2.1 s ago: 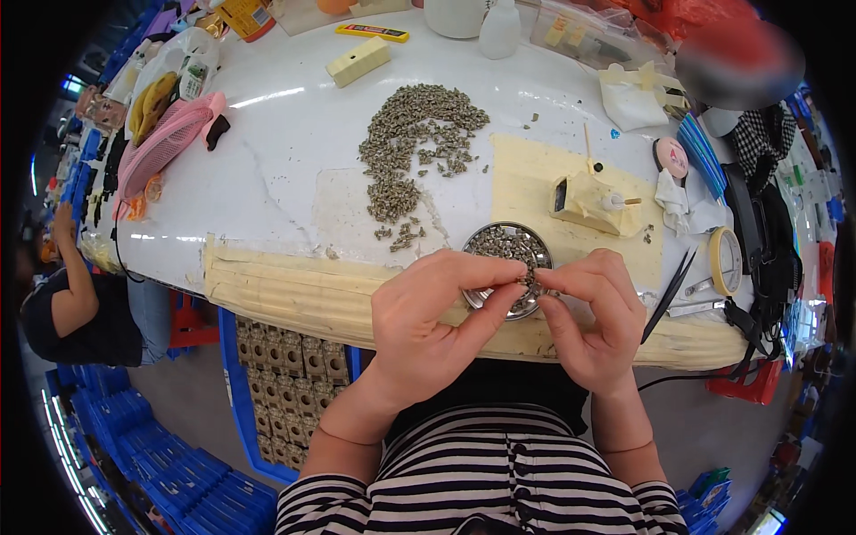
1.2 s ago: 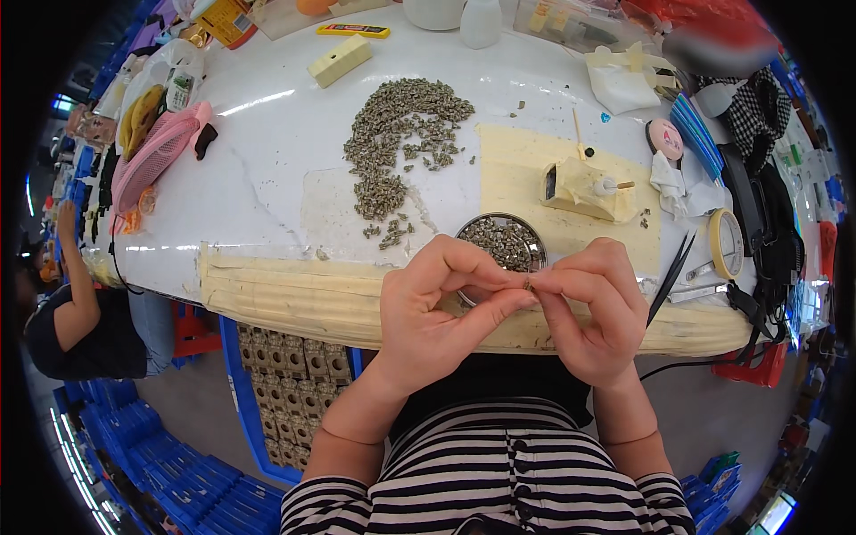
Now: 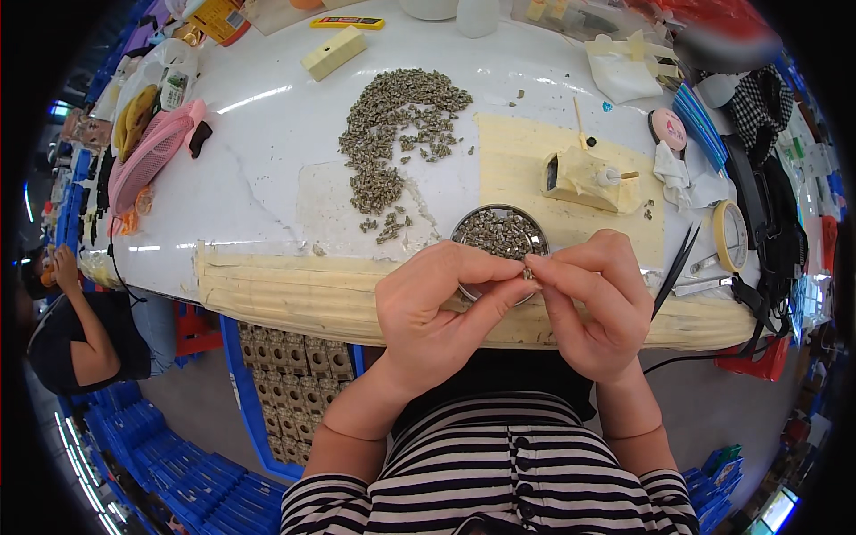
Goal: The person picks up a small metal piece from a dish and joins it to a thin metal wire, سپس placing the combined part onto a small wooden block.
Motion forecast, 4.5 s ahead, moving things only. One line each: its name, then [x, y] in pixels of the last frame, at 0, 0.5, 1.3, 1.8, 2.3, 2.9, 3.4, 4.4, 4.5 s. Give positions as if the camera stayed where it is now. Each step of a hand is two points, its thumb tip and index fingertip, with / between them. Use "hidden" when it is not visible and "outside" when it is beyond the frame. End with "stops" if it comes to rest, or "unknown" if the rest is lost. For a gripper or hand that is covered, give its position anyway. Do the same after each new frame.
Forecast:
small metal piece: [528, 273] [524, 269] [532, 289] [538, 278] [536, 281] [540, 286] [542, 291] [534, 286] [530, 286]
left hand: [516, 285]/[509, 269] [514, 280]/[508, 263] [529, 306]/[516, 293] [519, 290]/[519, 274] [517, 291]/[516, 275] [522, 286]/[529, 276] [529, 294]/[529, 277] [521, 288]/[530, 267] [520, 289]/[529, 264]
right hand: [538, 285]/[531, 259] [539, 283]/[529, 254] [534, 294]/[537, 273] [539, 281]/[543, 262] [538, 286]/[541, 267] [536, 285]/[546, 274] [541, 292]/[547, 284] [539, 291]/[544, 284] [542, 288]/[547, 277]

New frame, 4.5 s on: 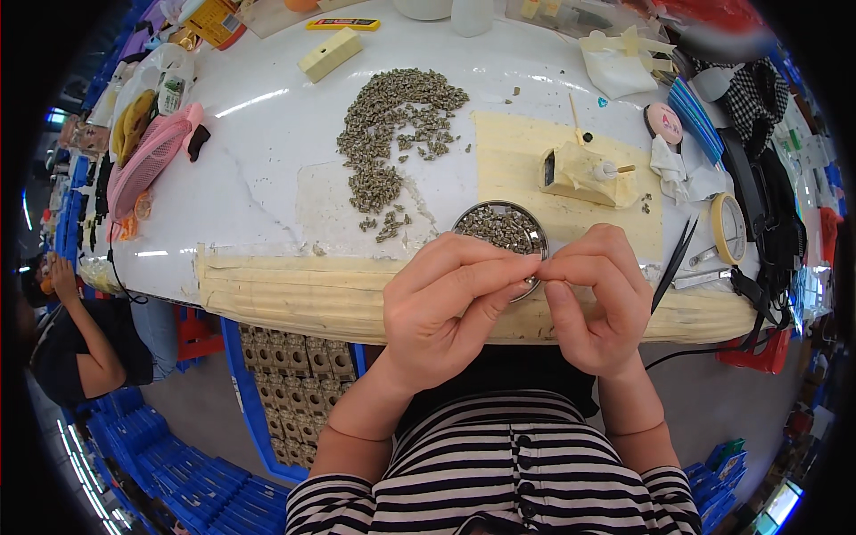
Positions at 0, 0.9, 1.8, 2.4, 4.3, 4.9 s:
thin needle with yellow handle: [622, 170] [622, 170] [622, 170] [627, 242] [586, 247] [662, 181]
left hand: [520, 284]/[528, 259] [521, 287]/[520, 267] [503, 275]/[506, 261] [503, 275]/[505, 258] unknown
right hand: [541, 283]/[546, 272] [538, 286]/[549, 273] [638, 176]/[647, 158] [637, 238]/[639, 222] [597, 248]/[588, 235] [671, 184]/[669, 179]

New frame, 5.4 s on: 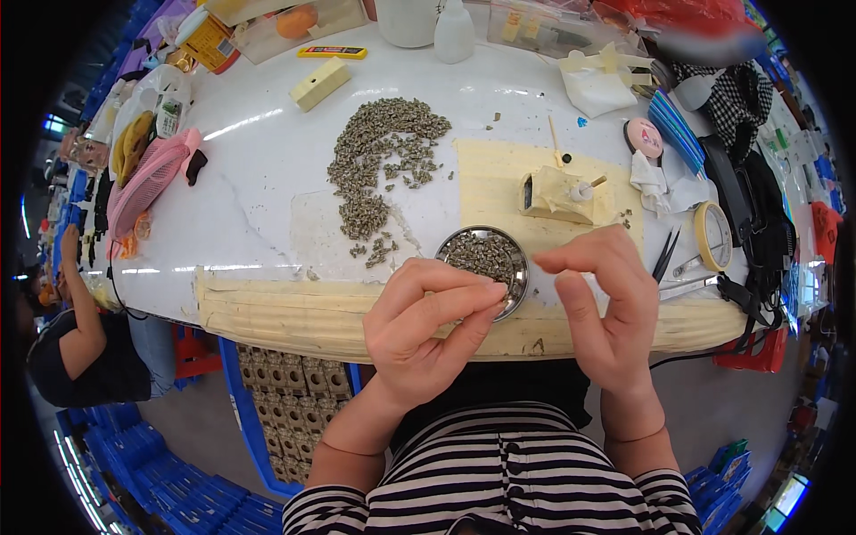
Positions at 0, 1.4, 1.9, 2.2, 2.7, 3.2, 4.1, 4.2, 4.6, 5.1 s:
right hand: [555, 267]/[557, 253] [508, 315]/[512, 288] [509, 319]/[517, 294] [505, 318]/[512, 294] [507, 320]/[515, 296] [511, 313]/[523, 298] [518, 291]/[523, 291] [518, 292]/[524, 292] [523, 291]/[528, 292] [510, 307]/[517, 295]

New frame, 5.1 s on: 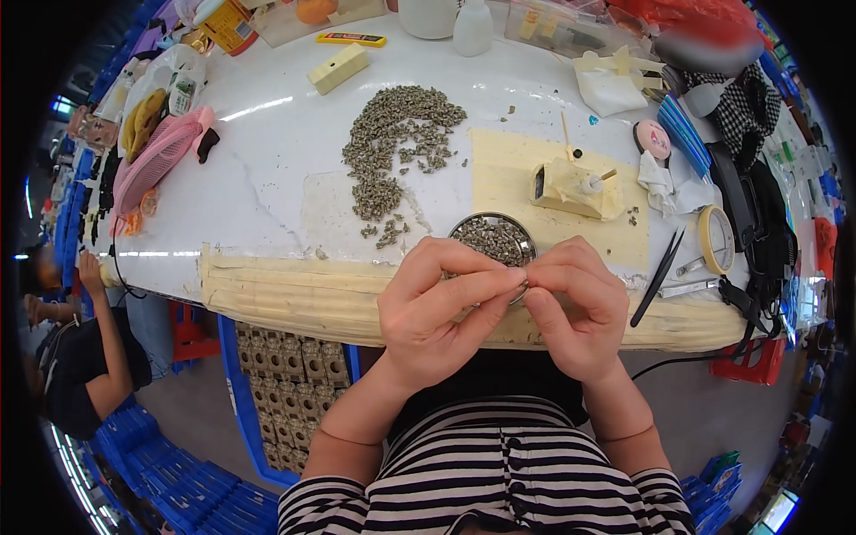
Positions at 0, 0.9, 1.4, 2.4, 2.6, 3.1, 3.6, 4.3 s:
right hand: [518, 293]/[524, 281] [520, 294]/[528, 273] [524, 297]/[531, 277] [522, 303]/[535, 287] [523, 302]/[529, 279] [522, 298]/[531, 285] [533, 289]/[539, 288] [537, 291]/[538, 282]

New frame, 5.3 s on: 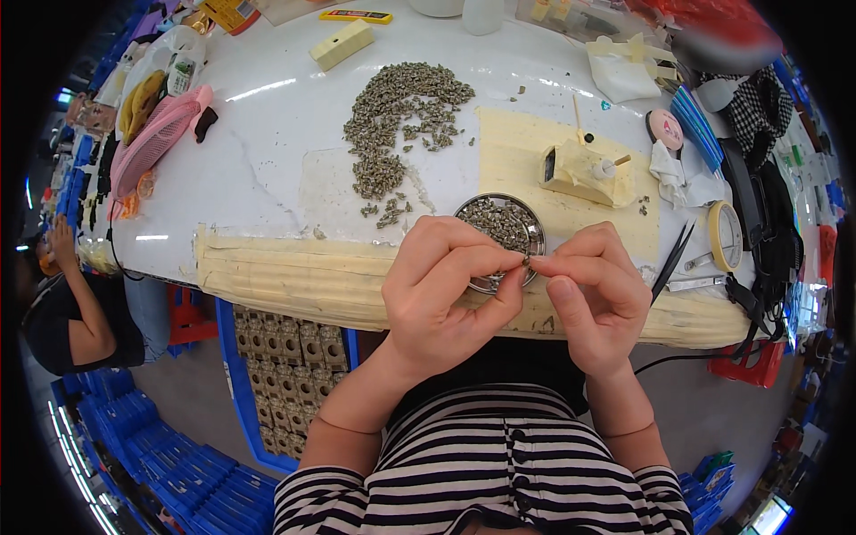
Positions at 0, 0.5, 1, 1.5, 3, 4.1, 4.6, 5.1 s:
thin needle with yellow handle: [619, 162] [619, 162] [619, 162] [619, 162] [579, 245] [578, 243] [579, 244] [587, 241]
right hand: [540, 281]/[537, 261] [541, 272]/[536, 255] [541, 275]/[539, 248] [633, 164]/[640, 153] [601, 240]/[585, 227] [596, 235]/[587, 223] [593, 235]/[586, 226] [605, 231]/[591, 223]

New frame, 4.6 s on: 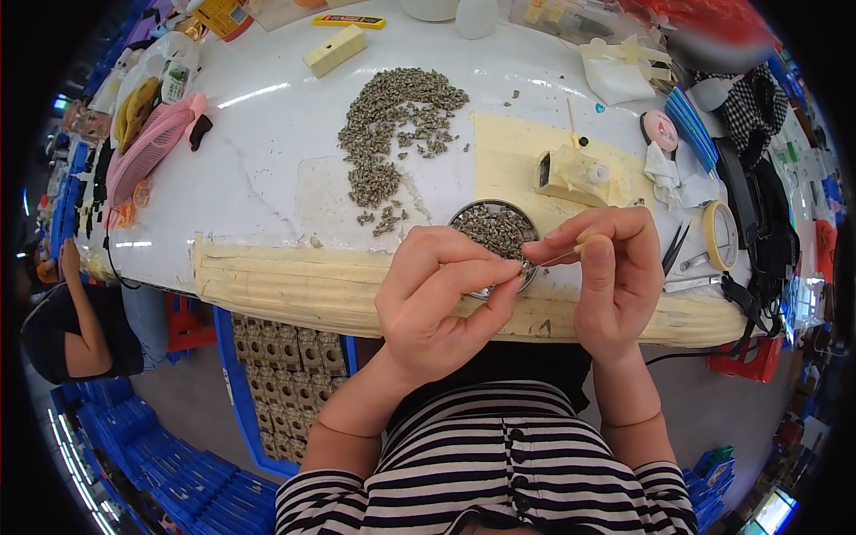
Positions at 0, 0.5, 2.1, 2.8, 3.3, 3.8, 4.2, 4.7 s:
thin needle with yellow handle: [574, 250] [582, 246] [614, 165] stops
right hand: [588, 240]/[581, 231] [600, 236]/[586, 228] [522, 271]/[531, 261] [523, 277]/[537, 269] [527, 276]/[536, 274] [530, 267]/[533, 272] [535, 287]/[535, 266] [526, 278]/[523, 258]

